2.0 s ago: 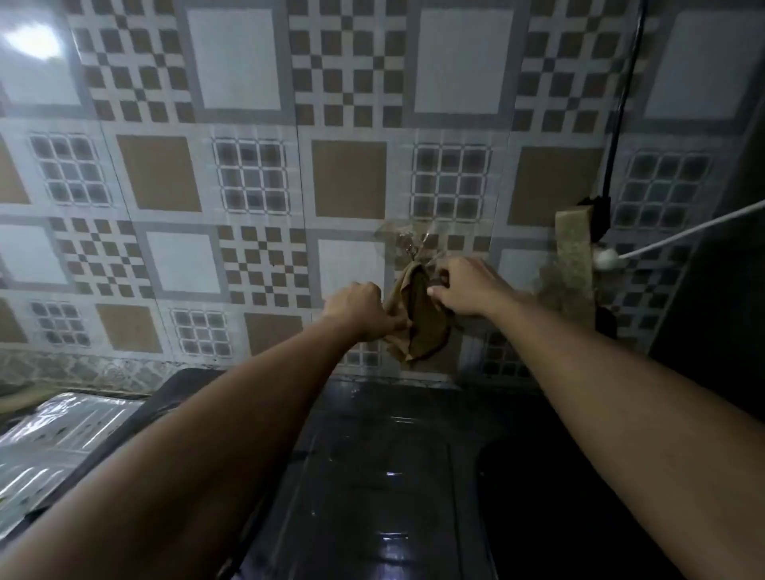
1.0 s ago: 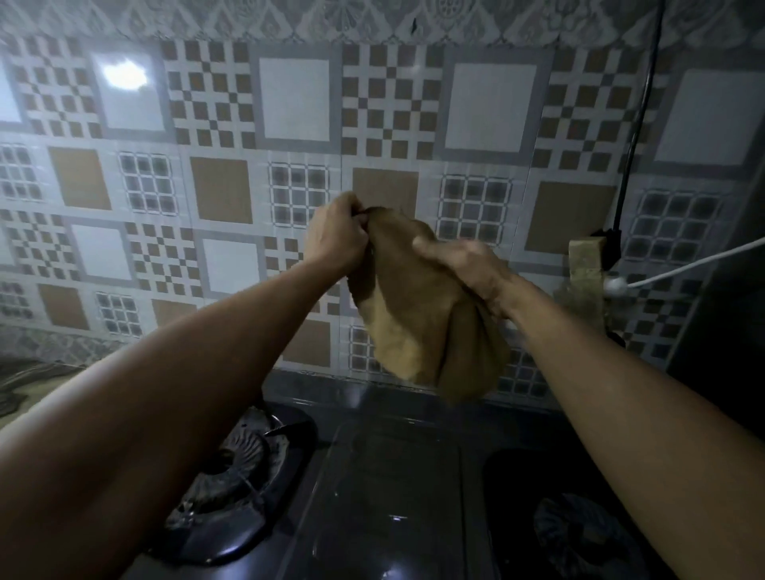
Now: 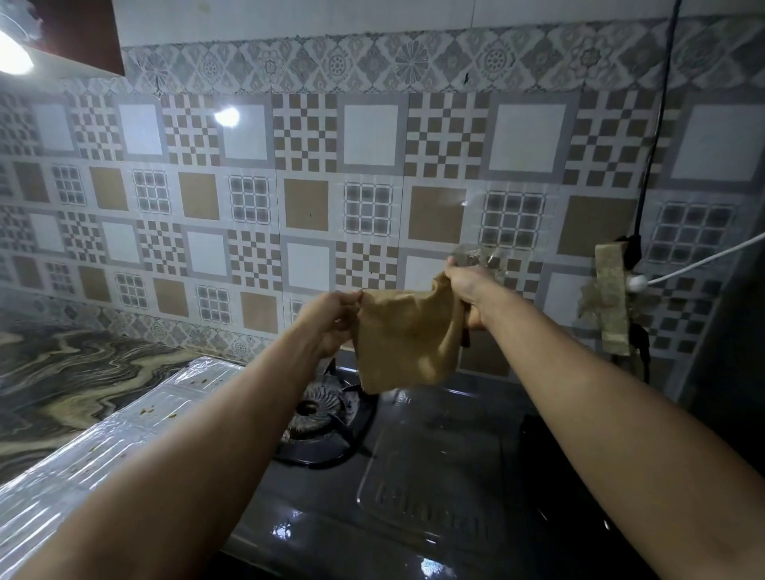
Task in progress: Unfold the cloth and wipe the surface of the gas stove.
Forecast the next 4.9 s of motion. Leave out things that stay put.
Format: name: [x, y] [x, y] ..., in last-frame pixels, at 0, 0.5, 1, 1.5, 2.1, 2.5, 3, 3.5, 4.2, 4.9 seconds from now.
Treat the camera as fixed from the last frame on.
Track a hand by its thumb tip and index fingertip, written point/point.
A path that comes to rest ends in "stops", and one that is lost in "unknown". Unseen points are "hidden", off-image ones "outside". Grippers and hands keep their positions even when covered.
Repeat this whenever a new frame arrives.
tan cleaning cloth: [409, 338] [401, 317] [411, 310] [415, 346] [413, 342] [405, 363] [380, 377] [332, 361] [310, 359] [388, 404]
left hand: [366, 297]/[369, 304] [346, 279]/[349, 265] [352, 277]/[355, 275] [398, 306]/[403, 301] [433, 293]/[429, 304] [316, 322]/[305, 352] [282, 368]/[254, 370] [297, 382]/[275, 346] [291, 377]/[267, 354] [314, 363]/[286, 336]
right hand: [446, 255]/[434, 282] [455, 280]/[457, 273] [468, 274]/[462, 271] [432, 299]/[420, 296] [443, 301]/[399, 316] [407, 305]/[394, 328] [369, 368]/[385, 350] [327, 356]/[324, 358] [311, 365]/[310, 336] [384, 408]/[387, 376]

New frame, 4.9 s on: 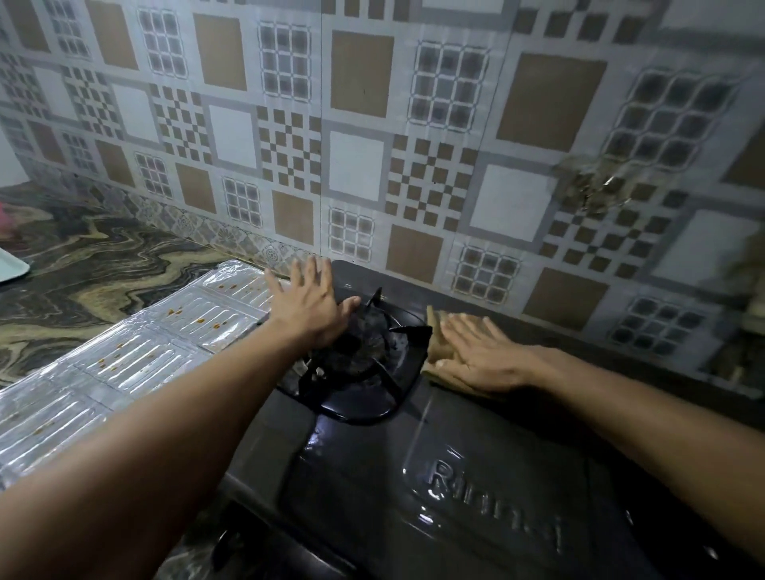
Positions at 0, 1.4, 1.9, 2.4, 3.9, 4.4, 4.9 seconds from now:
tan cleaning cloth: [442, 352] [428, 439] [411, 449] [257, 448] [235, 337] [252, 315] [256, 325]
left hand: [358, 293]/[324, 254] [404, 327]/[397, 310] [263, 308]/[251, 294] [148, 358]/[177, 383] [181, 321]/[200, 350] [196, 292]/[213, 323] [209, 292]/[225, 325]
right hand: [438, 358]/[443, 317] [416, 462]/[415, 400] [391, 472]/[397, 410] [229, 482]/[257, 407] [216, 354]/[240, 336] [255, 317]/[270, 320] [272, 319]/[261, 320]

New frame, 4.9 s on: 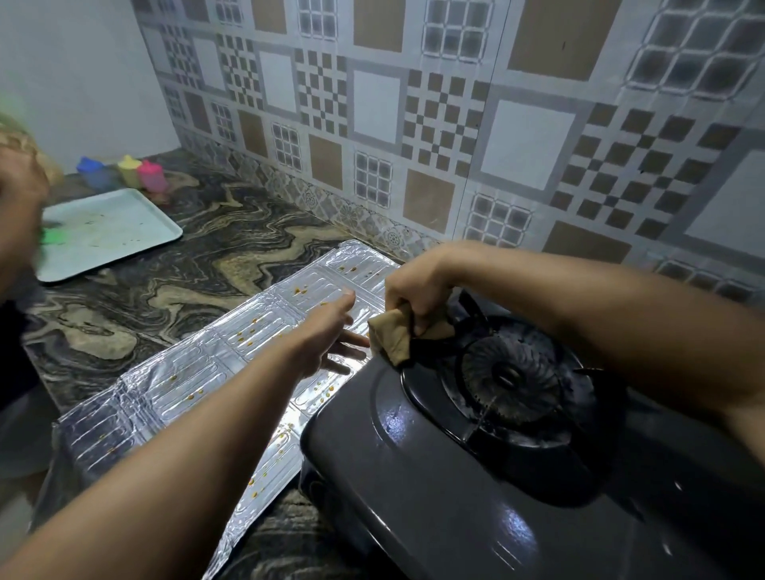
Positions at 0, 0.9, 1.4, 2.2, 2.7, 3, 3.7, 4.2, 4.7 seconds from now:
tan cleaning cloth: [399, 332] [449, 272] [500, 278] [693, 370] outside outside outside outside outside
left hand: [352, 288]/[359, 322] [437, 287]/[417, 276] [475, 313]/[476, 277] [528, 311]/[495, 273] [662, 369]/[638, 328] [665, 373]/[649, 331] outside outside outside
right hand: [417, 328]/[405, 327] [466, 290]/[464, 280] [518, 301]/[506, 286] [727, 411]/[706, 389] outside outside outside outside outside

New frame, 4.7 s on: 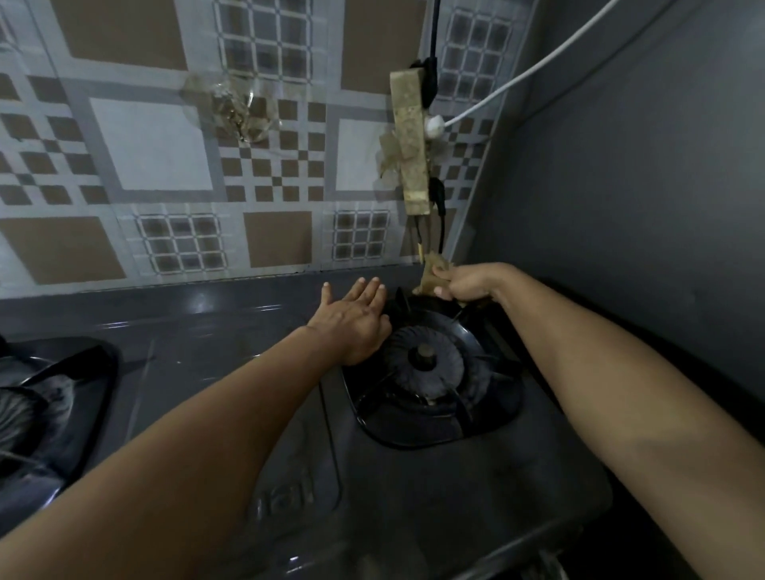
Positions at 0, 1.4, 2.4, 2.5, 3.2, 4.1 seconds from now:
tan cleaning cloth: [433, 275] [539, 413] [558, 454] [555, 459] [342, 472] [296, 310]
left hand: [387, 315]/[382, 281] [446, 376]/[438, 341] [377, 384]/[369, 365] [378, 382]/[370, 366] [202, 343]/[210, 342] [103, 339]/[129, 342]
right hand: [437, 286]/[443, 267] [547, 433]/[539, 403] [526, 480]/[529, 437] [511, 485]/[515, 441] [286, 536]/[304, 449] [243, 321]/[262, 291]

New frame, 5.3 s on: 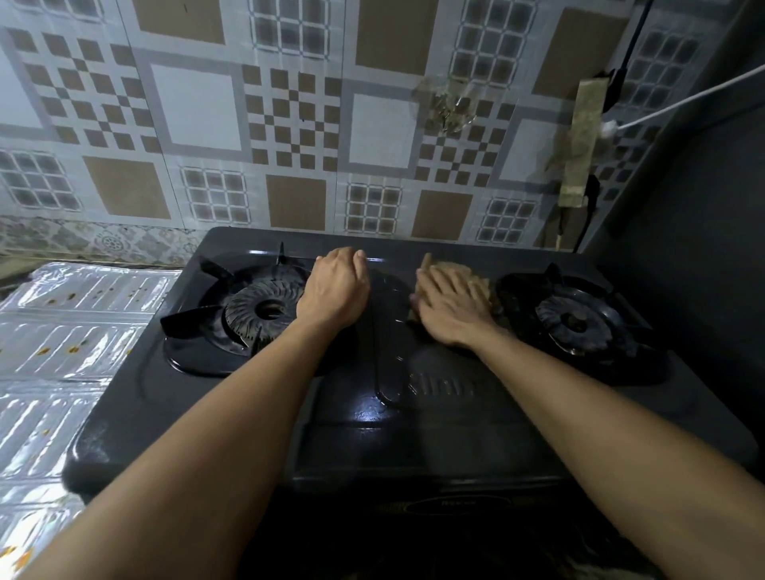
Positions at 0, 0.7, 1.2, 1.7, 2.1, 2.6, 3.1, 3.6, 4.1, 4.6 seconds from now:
tan cleaning cloth: [460, 291] [490, 370] [585, 430] [621, 420] [689, 430] [717, 443] [580, 448] [397, 448] [206, 460] [101, 463]
left hand: [355, 250]/[357, 271] [367, 255]/[358, 271] [367, 278]/[362, 253] [506, 355]/[502, 350] [523, 394]/[510, 378] [515, 417]/[503, 383] [429, 422]/[411, 396] [130, 495]/[100, 496] outside/[9, 524] outside/[15, 518]
right hand: [412, 294]/[420, 270] [439, 394]/[447, 344] [548, 451]/[550, 405] [579, 466]/[578, 413] [686, 412]/[676, 380] [686, 439]/[690, 418] [574, 469]/[543, 415] [390, 472]/[352, 421] [202, 497]/[152, 441] [54, 500]/[28, 456]

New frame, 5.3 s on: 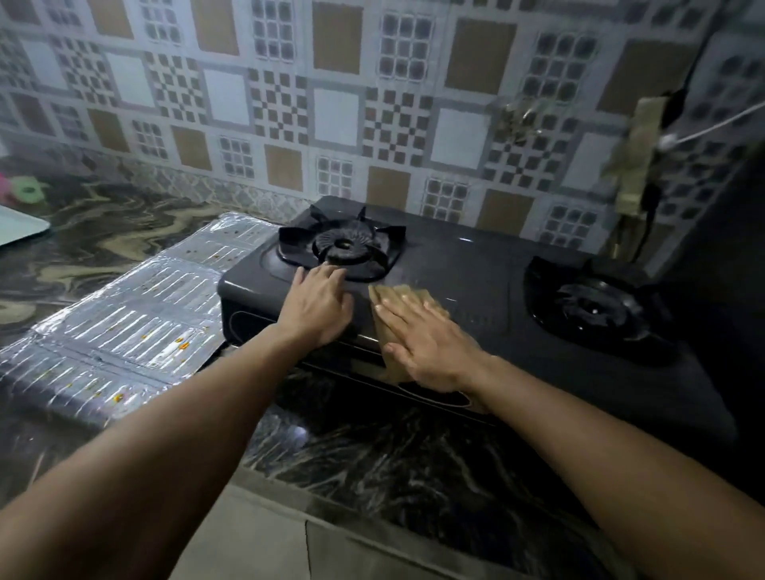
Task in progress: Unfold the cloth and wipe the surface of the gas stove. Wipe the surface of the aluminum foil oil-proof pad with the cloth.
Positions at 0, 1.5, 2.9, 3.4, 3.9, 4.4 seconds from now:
tan cleaning cloth: [397, 321] [754, 447] [204, 393] [171, 376] [127, 341] [55, 416]
aluminum foil oil-proof pad: [149, 317] [149, 317] [149, 317] [131, 343] [149, 351] [117, 356]
left hand: [349, 293]/[345, 279] [519, 381]/[484, 310] [205, 376]/[195, 375] [7, 471]/[23, 480] [5, 519]/[30, 517] outside
right hand: [387, 343]/[380, 301] [719, 466]/[735, 444] [279, 331]/[220, 391] [172, 343]/[165, 360] [141, 344]/[125, 348] [50, 425]/[28, 421]

